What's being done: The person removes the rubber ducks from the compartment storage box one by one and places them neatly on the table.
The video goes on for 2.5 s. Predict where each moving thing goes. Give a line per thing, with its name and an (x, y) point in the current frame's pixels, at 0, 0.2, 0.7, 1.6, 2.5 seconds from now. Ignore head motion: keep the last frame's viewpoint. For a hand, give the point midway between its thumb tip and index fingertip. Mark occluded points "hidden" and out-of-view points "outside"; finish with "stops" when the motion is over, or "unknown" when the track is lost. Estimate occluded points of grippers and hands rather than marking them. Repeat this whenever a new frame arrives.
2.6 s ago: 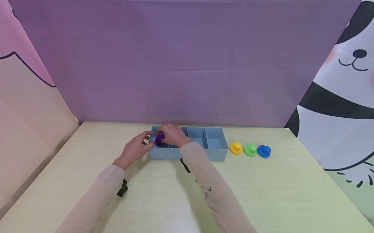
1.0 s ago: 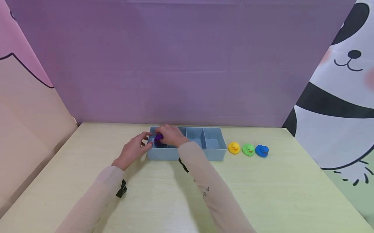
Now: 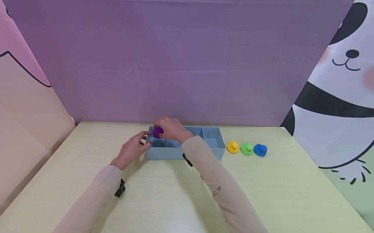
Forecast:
purple rubber duck: (158, 133) (159, 131) (164, 131) (186, 131) (210, 132)
right hand: (165, 133) (166, 131) (171, 131) (192, 131) (216, 132)

